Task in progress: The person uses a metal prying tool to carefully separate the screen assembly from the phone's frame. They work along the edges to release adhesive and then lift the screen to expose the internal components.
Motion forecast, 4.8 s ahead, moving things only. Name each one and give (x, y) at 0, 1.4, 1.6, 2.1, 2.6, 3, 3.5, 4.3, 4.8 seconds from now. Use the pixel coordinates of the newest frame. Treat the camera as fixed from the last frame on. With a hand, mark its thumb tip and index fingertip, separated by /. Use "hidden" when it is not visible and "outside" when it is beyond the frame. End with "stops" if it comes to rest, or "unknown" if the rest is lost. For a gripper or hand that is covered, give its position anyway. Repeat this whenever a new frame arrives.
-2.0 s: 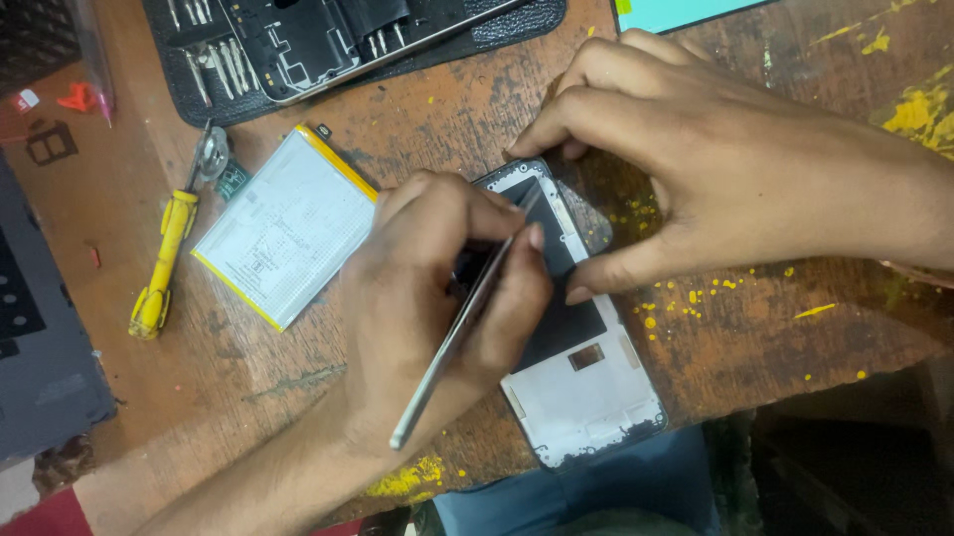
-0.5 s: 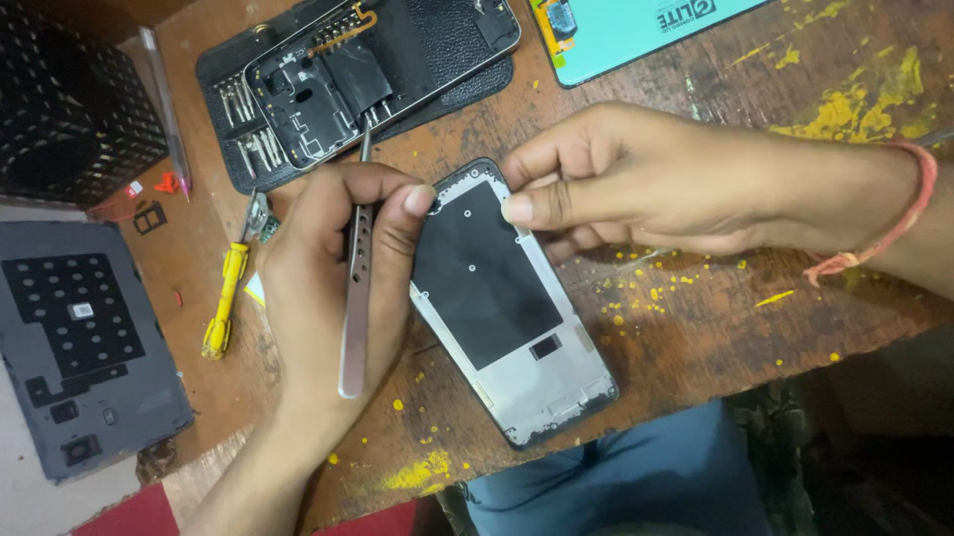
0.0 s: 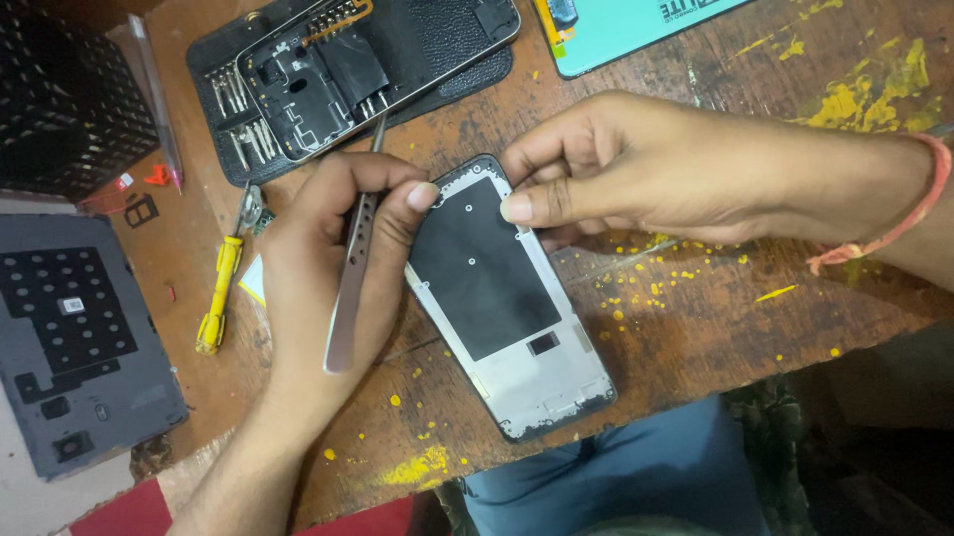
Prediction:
phone frame with black and silver plate: (505, 298) (284, 369) (262, 388) (287, 409) (292, 400) (273, 368) (434, 298) (480, 320) (490, 321)
metal tweezers: (355, 253) (192, 236) (155, 316) (165, 310) (159, 308) (136, 293) (337, 248) (383, 258) (345, 272)
left hand: (425, 191)/(406, 188) (193, 151)/(231, 170) (186, 173)/(236, 184) (208, 176)/(284, 214) (228, 170)/(287, 224) (119, 213)/(224, 229) (356, 150)/(342, 193) (428, 235)/(390, 217) (398, 207)/(377, 191)
right hand: (513, 217)/(502, 239) (517, 510)/(409, 395) outside/(397, 437) (488, 526)/(394, 462) (484, 531)/(399, 478) outside/(390, 434) (520, 329)/(521, 308) (558, 290)/(587, 288) (552, 291)/(582, 284)

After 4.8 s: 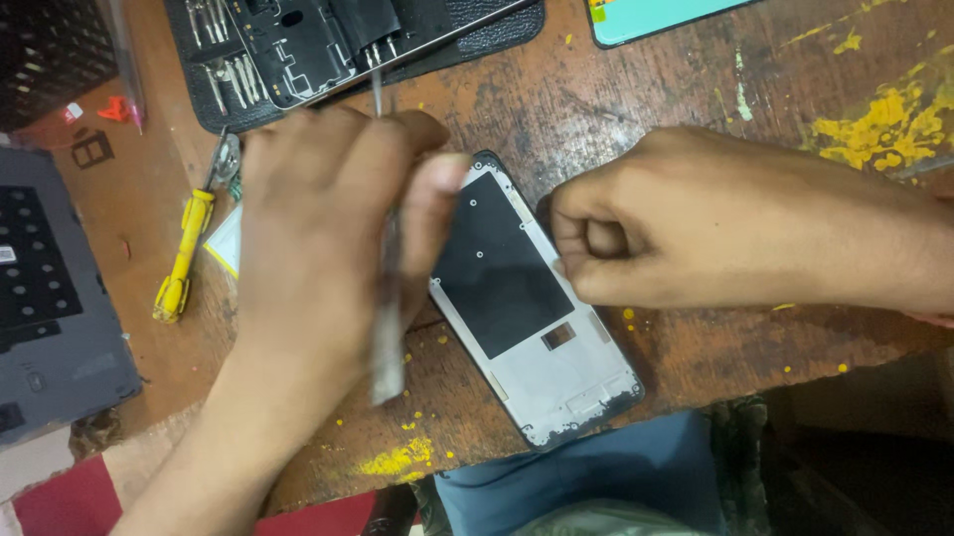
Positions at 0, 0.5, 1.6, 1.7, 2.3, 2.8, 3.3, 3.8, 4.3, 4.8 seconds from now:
metal tweezers: (388, 246) (449, 326) (430, 319) (430, 316) (428, 314) (427, 309) (427, 310) (426, 308) stops
left hand: (458, 173)/(430, 149) (503, 264)/(477, 236) (498, 241)/(468, 230) (493, 248)/(466, 236) (493, 236)/(467, 228) (485, 234)/(460, 226) (491, 235)/(462, 232) (486, 246)/(461, 239) (485, 240)/(461, 222) (482, 234)/(455, 226)
right hand: (597, 276)/(630, 271) (597, 325)/(601, 261) (596, 317)/(606, 284) (594, 317)/(601, 285) (596, 311)/(617, 279) (598, 308)/(616, 279) (596, 309)/(617, 279) (594, 306)/(618, 276) stops

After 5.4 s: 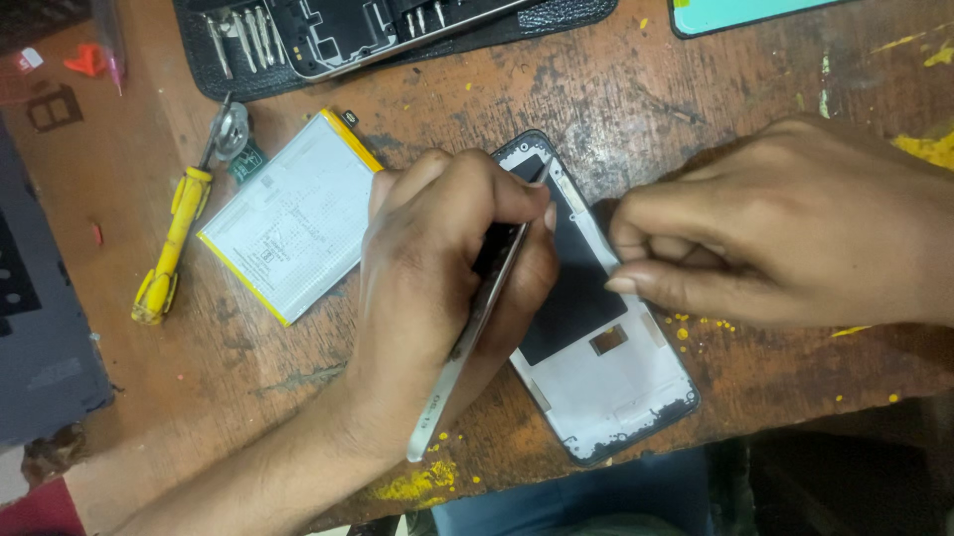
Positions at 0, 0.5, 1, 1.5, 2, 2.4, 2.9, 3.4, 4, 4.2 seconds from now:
left hand: (550, 244)/(528, 231) (555, 228)/(528, 218) (552, 232)/(530, 218) (549, 235)/(529, 230) (552, 248)/(536, 239) (554, 245)/(541, 221) (551, 245)/(535, 236) (555, 252)/(539, 238) (555, 250)/(540, 235) (557, 257)/(545, 244)

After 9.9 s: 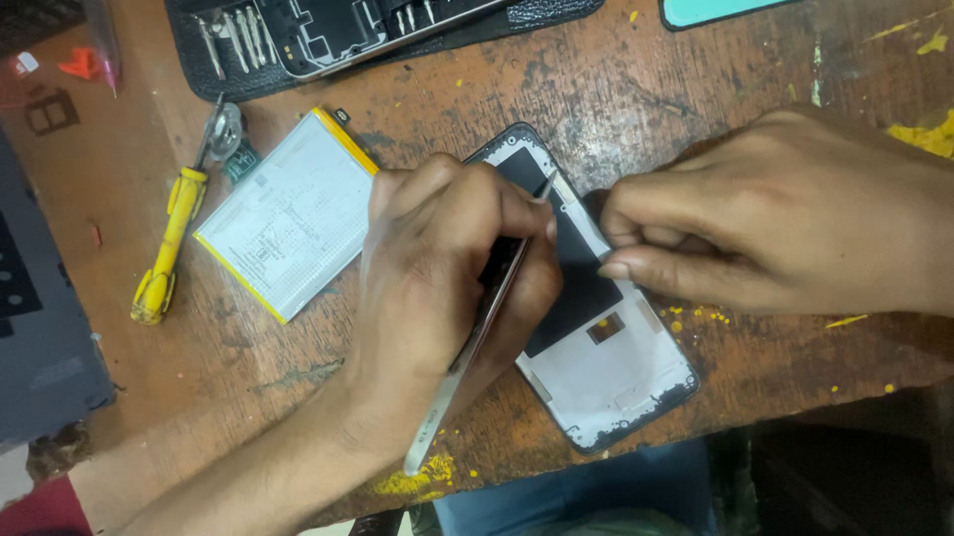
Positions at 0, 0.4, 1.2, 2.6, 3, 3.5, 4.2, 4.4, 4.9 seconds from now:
metal tweezers: (480, 323) (477, 332) (476, 327) (485, 343) (490, 345) (491, 346) (500, 362) (495, 354) (496, 353)
left hand: (549, 260)/(536, 248) (558, 262)/(539, 255) (550, 261)/(533, 249) (559, 269)/(540, 272) (565, 274)/(544, 259) (571, 278)/(550, 260) (570, 301)/(550, 287) (561, 283)/(545, 269) (565, 288)/(543, 274)

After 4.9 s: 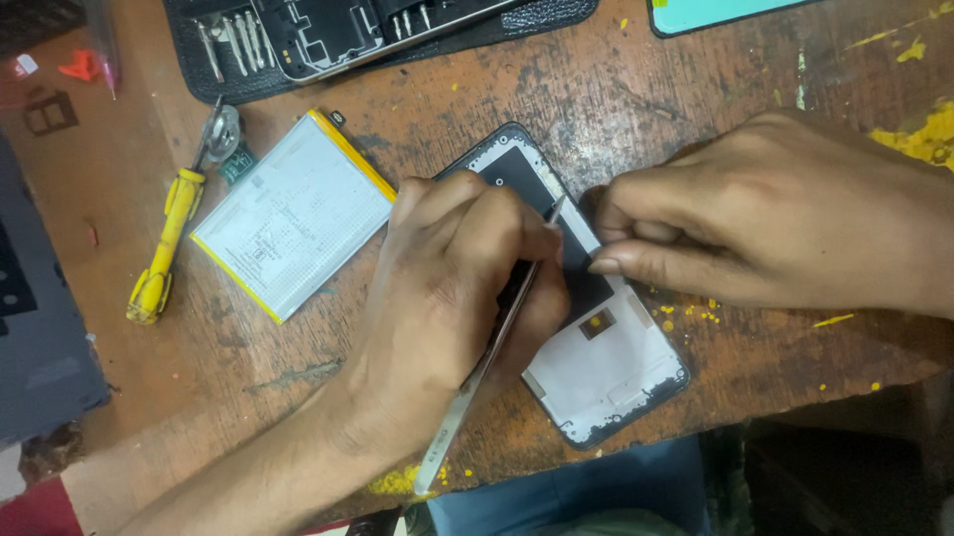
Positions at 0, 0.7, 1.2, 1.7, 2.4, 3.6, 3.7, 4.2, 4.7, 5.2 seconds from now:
phone frame with black and silver plate: (555, 286) (557, 284) (557, 282) (555, 283) (552, 281) (539, 280) stops
metal tweezers: (492, 348) (496, 350) (492, 349) (495, 356) (500, 358) (507, 367) (509, 358) (502, 358) (508, 353) (511, 376)
left hand: (559, 284)/(538, 270) (553, 275)/(538, 265) (566, 284)/(547, 271) (575, 285)/(554, 285) (569, 293)/(546, 279) (573, 305)/(555, 291) (569, 288)/(556, 276) (572, 298)/(552, 278) (577, 297)/(558, 281) (582, 305)/(562, 305)
right hand: (617, 281)/(653, 252) (619, 280)/(652, 253) (615, 277)/(640, 247) (620, 281)/(650, 247) (613, 286)/(646, 240) (647, 308)/(673, 300) (648, 306)/(674, 298) (655, 302)/(689, 302) (644, 304)/(686, 298) (642, 305)/(684, 295)

